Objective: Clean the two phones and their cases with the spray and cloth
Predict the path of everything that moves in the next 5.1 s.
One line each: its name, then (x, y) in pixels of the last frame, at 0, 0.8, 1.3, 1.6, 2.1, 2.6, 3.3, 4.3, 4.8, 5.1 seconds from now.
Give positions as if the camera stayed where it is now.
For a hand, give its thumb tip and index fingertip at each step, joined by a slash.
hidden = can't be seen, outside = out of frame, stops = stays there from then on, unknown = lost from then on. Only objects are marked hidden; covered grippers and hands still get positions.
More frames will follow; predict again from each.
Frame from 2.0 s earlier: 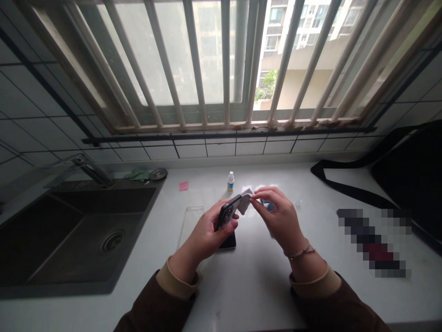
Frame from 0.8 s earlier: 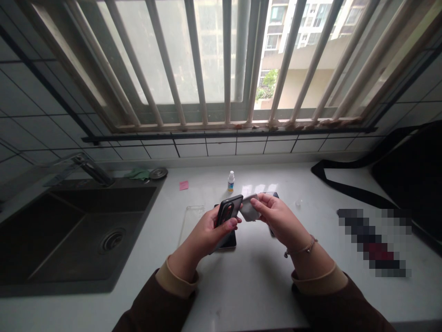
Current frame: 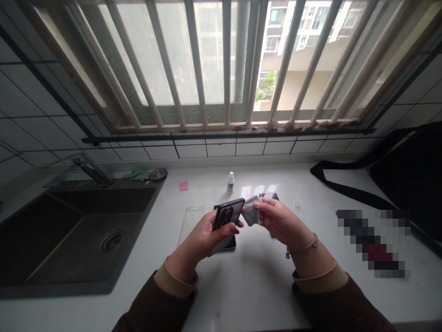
black-rimmed translucent phone case: (226, 221) (224, 225) (230, 233) (236, 242) (215, 219) (222, 224) (223, 228) (228, 243) (218, 224) (217, 222)
gray cleaning cloth: (251, 211) (249, 211) (258, 198) (235, 207) (214, 235) (247, 207) (222, 221) (243, 200) (216, 247) (229, 251)
left hand: (237, 225)/(242, 212) (236, 218)/(240, 210) (219, 200)/(246, 212) (226, 207)/(250, 224) (200, 200)/(224, 207) (211, 198)/(233, 204) (217, 203)/(235, 206) (231, 210)/(243, 214) (216, 203)/(229, 205) (212, 201)/(227, 205)
right hand: (253, 203)/(250, 207) (252, 203)/(252, 201) (259, 194)/(256, 195) (240, 214)/(233, 204) (226, 243)/(206, 240) (254, 199)/(241, 201) (235, 230)/(217, 226) (252, 206)/(242, 201) (233, 248)/(216, 249) (240, 244)/(226, 250)

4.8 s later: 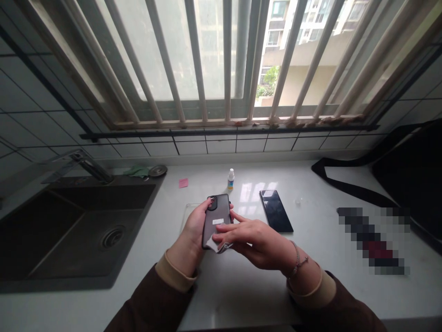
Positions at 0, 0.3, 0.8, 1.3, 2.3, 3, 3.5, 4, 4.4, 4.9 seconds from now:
black-rimmed translucent phone case: (218, 220) (216, 219) (222, 224) (209, 212) (196, 208) (196, 208) (196, 205) (204, 207) (218, 214) (224, 217)
gray cleaning cloth: (216, 243) (229, 248) (237, 202) (233, 236) (237, 209) (238, 208) (231, 214) (249, 200) (235, 213) (236, 208)
left hand: (216, 200)/(228, 202) (212, 198)/(227, 201) (219, 200)/(232, 203) (197, 195)/(215, 195) (178, 192)/(192, 191) (174, 193)/(192, 193) (173, 198)/(189, 192) (187, 187)/(205, 186) (211, 195)/(217, 194) (234, 214)/(226, 191)
right hand: (232, 244)/(216, 245) (239, 241)/(226, 247) (246, 207)/(234, 199) (239, 226)/(226, 232) (245, 203)/(233, 203) (245, 202)/(235, 201) (235, 210)/(225, 207) (254, 195)/(247, 193) (234, 210)/(226, 212) (239, 208)/(229, 202)

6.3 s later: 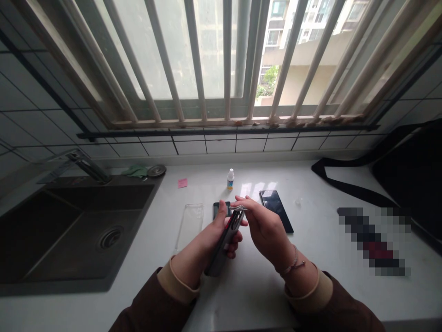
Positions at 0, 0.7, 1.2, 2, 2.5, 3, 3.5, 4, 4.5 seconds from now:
black-rimmed translucent phone case: (226, 243) (224, 225) (217, 210) (195, 210) (188, 214) (216, 213) (202, 207) (224, 222) (230, 228)
gray cleaning cloth: (239, 208) (225, 237) (233, 223) (235, 213) (226, 224) (229, 211) (221, 231) (248, 209) (237, 220)
left hand: (222, 203)/(243, 228) (232, 211)/(235, 214) (212, 201)/(218, 197) (203, 203)/(198, 191) (200, 210)/(195, 197) (215, 209)/(219, 199) (187, 208)/(203, 193) (202, 195)/(231, 199) (217, 198)/(234, 203)
right hand: (247, 212)/(233, 206) (235, 236)/(220, 236) (242, 226)/(228, 218) (239, 205)/(232, 206) (228, 219)/(223, 225) (238, 219)/(226, 210) (229, 234)/(218, 233) (255, 201)/(245, 202) (238, 211)/(233, 214)

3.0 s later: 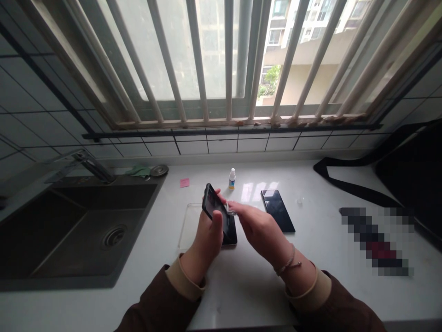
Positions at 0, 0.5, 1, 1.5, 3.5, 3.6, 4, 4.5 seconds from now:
black-rimmed translucent phone case: (217, 212) (203, 206) (225, 221) (231, 227) (248, 220) (248, 220) (248, 220) (245, 216)
gray cleaning cloth: (230, 209) (222, 230) (249, 208) (238, 219) hidden (264, 203) (263, 205) (266, 192)
large black smartphone: (278, 211) (278, 211) (278, 211) (278, 211) hidden (275, 211) (271, 212) (268, 203)
left hand: (216, 207)/(220, 198) (189, 206)/(204, 192) (203, 194)/(232, 198) (218, 197)/(234, 202) (249, 246)/(245, 247) (249, 246)/(245, 246) stops
right hand: (239, 217)/(227, 209) (230, 233)/(219, 231) (256, 200)/(246, 201) (239, 210)/(234, 213) unknown

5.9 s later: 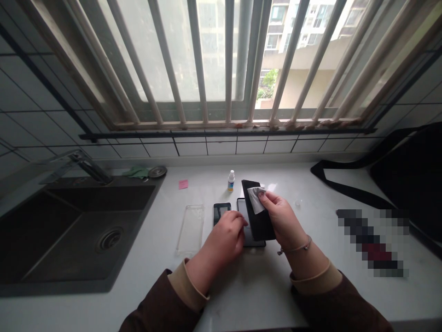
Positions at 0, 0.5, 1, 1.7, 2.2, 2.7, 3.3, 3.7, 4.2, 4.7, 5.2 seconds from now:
black-rimmed translucent phone case: (247, 228) (250, 225) (254, 220) stops
gray cleaning cloth: (256, 198) (239, 210) (262, 195) (225, 224) (253, 200) (234, 204) (222, 235) (257, 192) (225, 225) (253, 197) (242, 196)
large black smartphone: (259, 212) (245, 224) (241, 221) (226, 210) (230, 214) (233, 223) (218, 213) (228, 221) (220, 216) (223, 215) (229, 221)
left hand: (247, 229)/(251, 228) (253, 224)/(252, 212) (238, 214)/(245, 208) (217, 201)/(237, 204) (222, 202)/(240, 208) (227, 204)/(242, 203) (207, 199)/(227, 200) (223, 202)/(240, 209) (213, 201)/(230, 204) (216, 201)/(230, 204) (223, 203)/(236, 203)
right hand: (259, 192)/(253, 196) (246, 203)/(239, 205) (268, 188)/(263, 190) (234, 232)/(220, 230) (258, 194)/(250, 195) (243, 212)/(230, 209) (237, 234)/(225, 236) (260, 193)/(254, 190) (237, 229)/(224, 229) (259, 194)/(252, 193) (246, 206)/(238, 196)

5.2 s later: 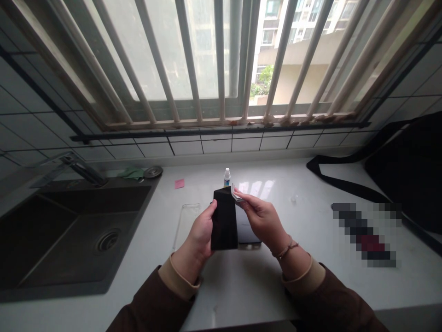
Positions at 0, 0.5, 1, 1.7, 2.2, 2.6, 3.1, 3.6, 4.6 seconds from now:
gray cleaning cloth: (236, 194) (222, 212) (227, 216) (257, 190) (237, 202) (240, 200) (247, 197) (237, 203) (239, 202)
large black smartphone: (224, 219) (198, 208) (191, 210) (213, 215) (227, 257) (224, 253) (225, 255) (224, 229) (226, 239)
left hand: (218, 202)/(231, 201) (181, 196)/(200, 190) (183, 196)/(189, 198) (199, 195)/(219, 194) (234, 217)/(255, 247) (230, 212)/(251, 240) (231, 212)/(253, 241) (214, 199)/(236, 208) (224, 204)/(247, 228)
right hand: (241, 203)/(232, 193) (230, 217)/(220, 212) (228, 211)/(220, 210) (260, 187)/(257, 185) (244, 199)/(236, 203) (247, 199)/(238, 202) (253, 191)/(247, 192) (244, 201)/(236, 202) (240, 205)/(233, 202)

